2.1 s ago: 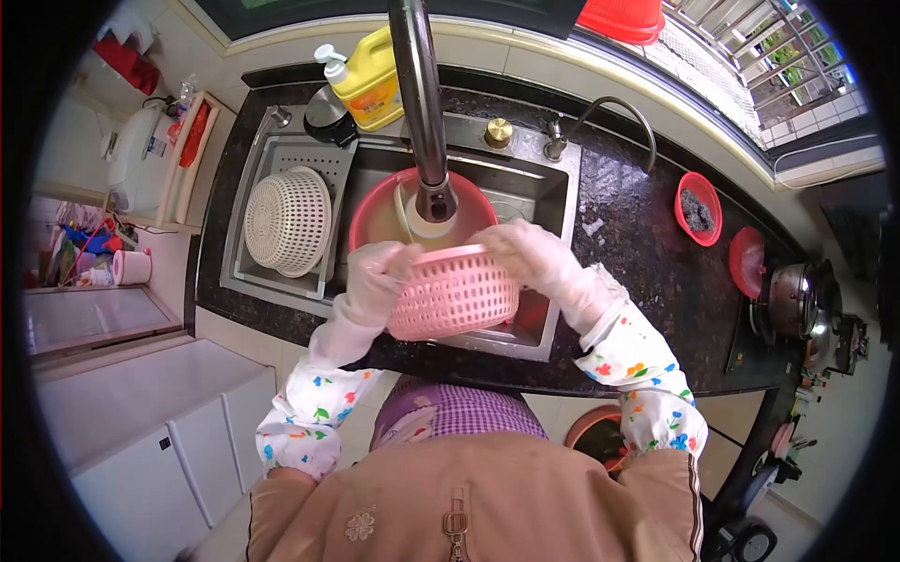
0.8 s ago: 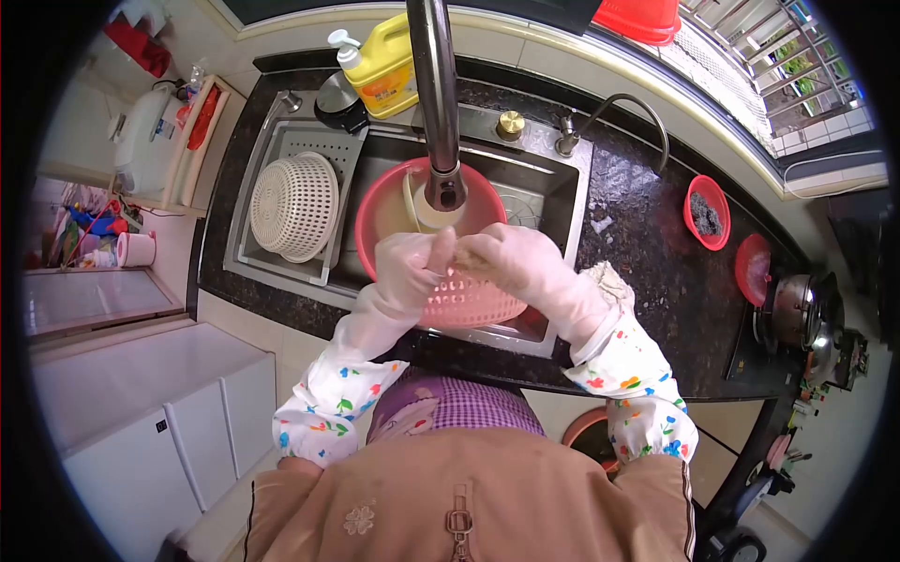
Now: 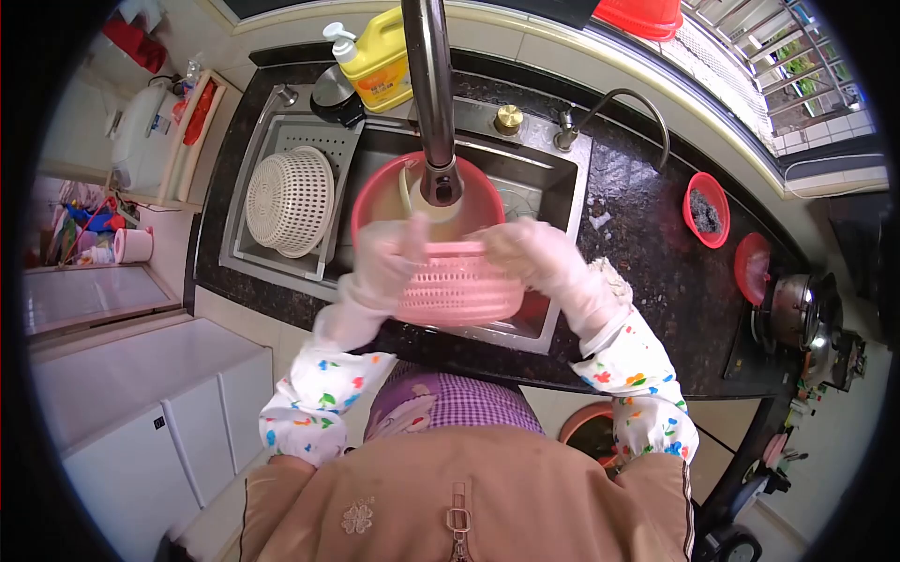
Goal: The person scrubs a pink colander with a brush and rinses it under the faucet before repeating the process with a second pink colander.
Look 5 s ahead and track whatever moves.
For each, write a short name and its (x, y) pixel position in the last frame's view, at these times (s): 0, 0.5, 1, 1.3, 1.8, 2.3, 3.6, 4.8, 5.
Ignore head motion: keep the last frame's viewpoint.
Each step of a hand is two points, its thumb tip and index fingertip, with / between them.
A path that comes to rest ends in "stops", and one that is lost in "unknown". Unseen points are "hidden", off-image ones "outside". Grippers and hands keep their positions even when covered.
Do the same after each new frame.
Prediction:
pink perforated colander: (456, 284) (456, 275) (472, 286) (488, 282) (486, 233) (465, 218) (465, 181) (401, 173) (352, 177)
beige scrubbing pad: (495, 253) (536, 246) (500, 256) (525, 268) (486, 249) (473, 281) (446, 237) (388, 220) (351, 224)
dark gooseneck faucet spout: (432, 84) (432, 84) (432, 84) (530, 66) (562, 61) stops
left hand: (418, 217)/(416, 253) (401, 214)/(400, 253) (424, 180)/(404, 155) (539, 133)/(534, 98) (410, 241)/(442, 268) (427, 270)/(425, 248) (425, 218)/(427, 196) (357, 223)/(358, 198) (317, 240)/(317, 214)
right hand: (489, 253)/(480, 247) (519, 254)/(508, 233) (495, 265)/(495, 250) (513, 274)/(511, 256) (490, 262)/(487, 243) (491, 277)/(478, 266) (448, 242)/(435, 219) (512, 218)/(513, 230) (478, 223)/(482, 236)

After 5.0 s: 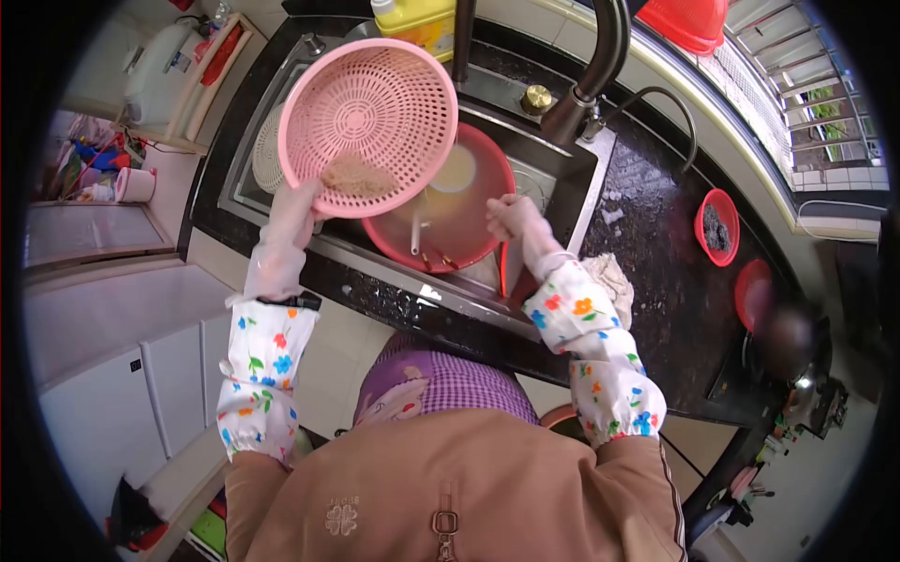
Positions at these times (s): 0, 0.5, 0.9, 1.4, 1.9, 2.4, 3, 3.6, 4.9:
pink perforated colander: (368, 128) (350, 113) (343, 98) (356, 102) (311, 66) outside hidden hidden (304, 131)
beige scrubbing pad: (359, 176) (347, 163) (352, 152) (369, 160) (332, 113) outside outside (125, 41) (325, 200)
crumpled white rag: (610, 284) (610, 284) (610, 284) (592, 265) (604, 282) stops
left hand: (321, 186)/(326, 162) (308, 184)/(303, 157) (297, 175)/(287, 145) (312, 179)/(303, 148) (268, 143)/(276, 123) outside (157, 3)/(144, 4) (97, 69)/(105, 56) (294, 240)/(296, 193)
right hand: (489, 197)/(491, 212) (456, 189)/(464, 194) (533, 248)/(539, 199) (602, 272)/(602, 266) (621, 296)/(635, 252) (482, 256)/(484, 234) (210, 511)/(185, 497) outside (423, 255)/(395, 223)

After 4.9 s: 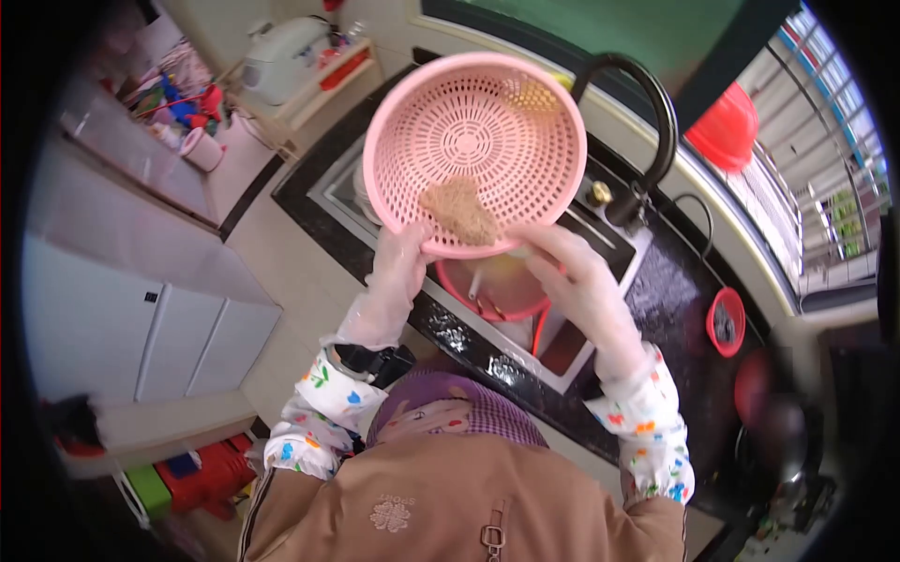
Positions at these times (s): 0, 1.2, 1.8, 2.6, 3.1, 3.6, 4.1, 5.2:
pink perforated colander: (474, 155) (507, 219) (513, 215) (513, 215) (524, 260) (526, 267) (532, 270) (528, 254)
beige scrubbing pad: (460, 209) (529, 250) (562, 234) (548, 253) (502, 203) (541, 228) (495, 250) (529, 265)
left hand: (429, 227)/(434, 197) (478, 270)/(460, 230) (487, 262)/(465, 218) (483, 261)/(467, 223) (488, 283)/(491, 265) (486, 298)/(490, 281) (486, 301)/(495, 281) (481, 276)/(484, 245)
right hand: (530, 261)/(522, 232) (515, 242)/(528, 239) (542, 231)/(557, 222) (531, 244)/(538, 240) (513, 204)/(510, 188) (531, 220)/(527, 216) (492, 258)/(488, 249) (516, 271)/(516, 266)

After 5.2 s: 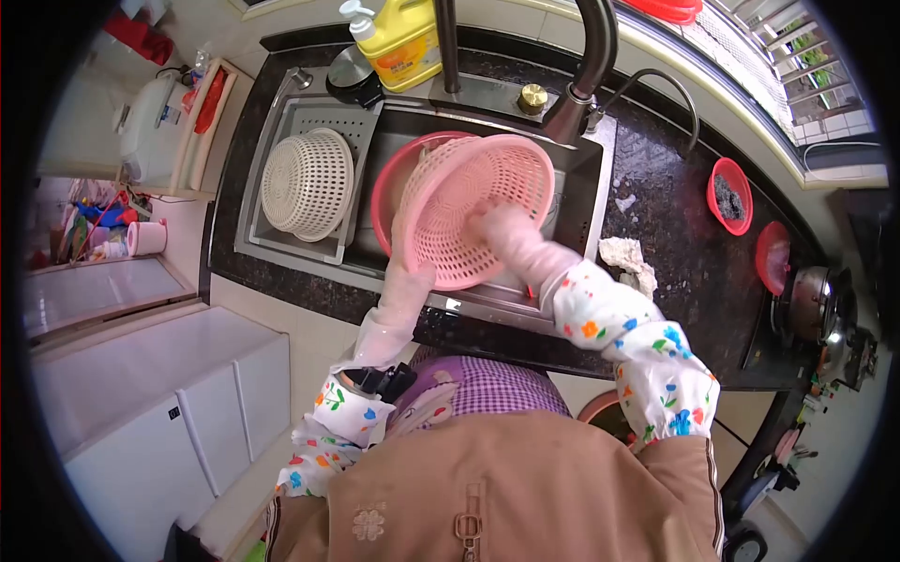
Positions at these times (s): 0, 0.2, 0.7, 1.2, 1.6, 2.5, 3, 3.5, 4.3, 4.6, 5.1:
pink perforated colander: (474, 211) (481, 207) (477, 196) (459, 216) (460, 198) (456, 196) (451, 204) (464, 208) (458, 209) (466, 211) (459, 202)
beige scrubbing pad: (481, 219) (444, 233) (429, 238) (456, 268) (441, 264) (403, 252) (405, 253) (451, 264) (484, 198) (428, 238) (413, 236)
left hand: (431, 260)/(419, 223) (433, 256)/(418, 221) (428, 248)/(418, 215) (398, 216)/(404, 203) (433, 221)/(414, 189) (389, 230)/(423, 212) (378, 218)/(398, 193) (391, 193)/(405, 182) (404, 226)/(408, 189) (412, 232)/(414, 192) (383, 215)/(412, 200)
right hand: (470, 233)/(467, 226) (447, 240)/(445, 233) (435, 243)/(426, 226) (467, 301)/(448, 266) (423, 249)/(419, 240) (400, 237)/(395, 231) (404, 237)/(395, 250) (465, 291)/(436, 260) (479, 210)/(483, 212) (427, 228)/(424, 237) (409, 234)/(400, 215)

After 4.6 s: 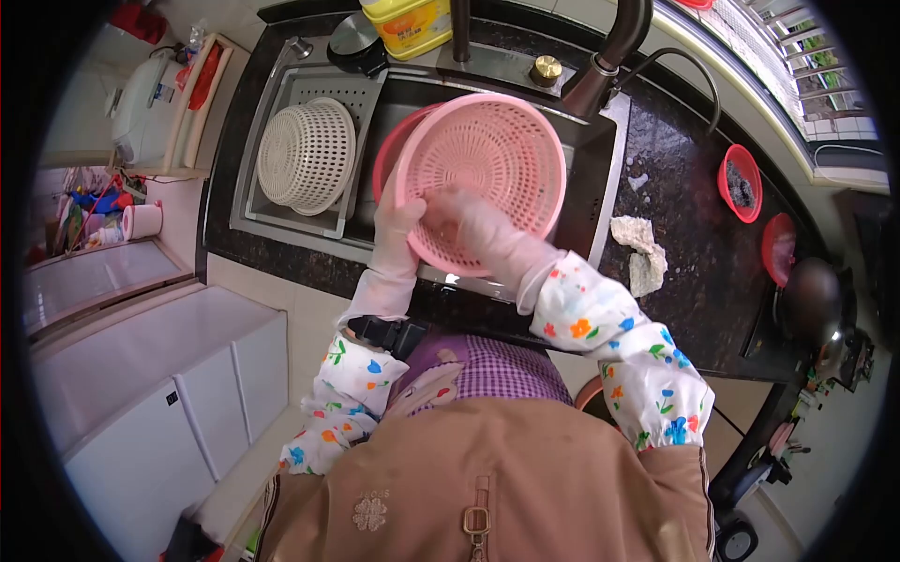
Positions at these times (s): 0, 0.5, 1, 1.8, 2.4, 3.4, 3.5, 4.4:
pink perforated colander: (480, 183) (472, 173) (479, 175) (495, 159) (492, 180) (494, 162) (478, 159) (479, 178)
beige scrubbing pad: (437, 211) (421, 209) (419, 221) (431, 209) (439, 201) (428, 210) (427, 211) (496, 155)
left hand: (422, 204)/(422, 162) (390, 185)/(421, 170) (393, 184)/(421, 169) (454, 202)/(435, 160) (422, 183)/(422, 148) (449, 182)/(431, 142) (405, 182)/(419, 163) (424, 194)/(419, 143)
right hand: (435, 200)/(432, 209) (417, 206)/(407, 186) (412, 222)/(409, 214) (441, 215)/(433, 195) (421, 206)/(418, 201) (425, 199)/(414, 182) (426, 228)/(421, 184) (492, 161)/(494, 154)

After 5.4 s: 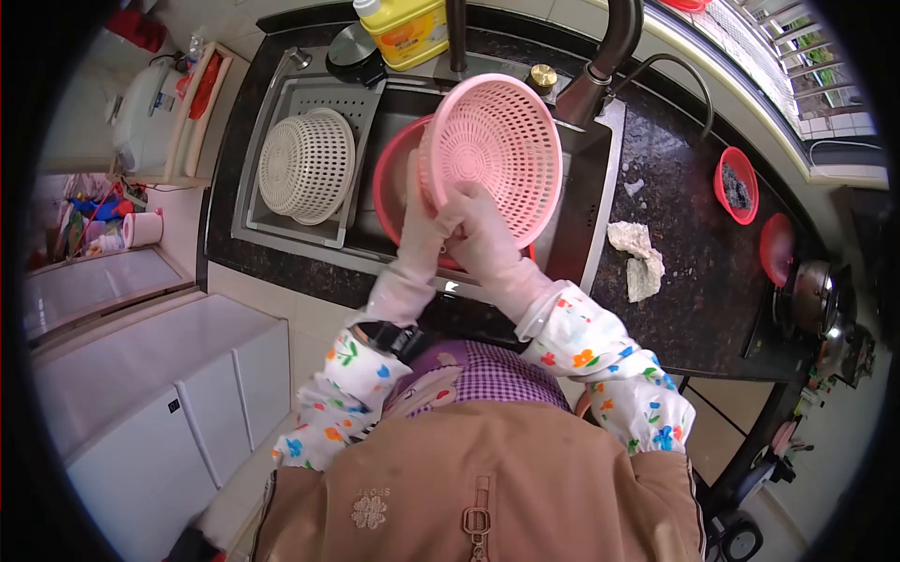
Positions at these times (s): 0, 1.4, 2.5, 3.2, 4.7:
pink perforated colander: (491, 163) (486, 161) (474, 192) (475, 200) (447, 189)
beige scrubbing pad: hidden (449, 196) (489, 200) (498, 223) (490, 131)
left hand: (463, 199)/(426, 152) (457, 182)/(427, 131) (423, 192)/(407, 153) (415, 161)/(388, 123) (371, 183)/(398, 178)
right hand: (442, 238)/(428, 195) (454, 233)/(440, 217) (493, 212)/(488, 204) (508, 263)/(489, 242) (499, 129)/(492, 112)

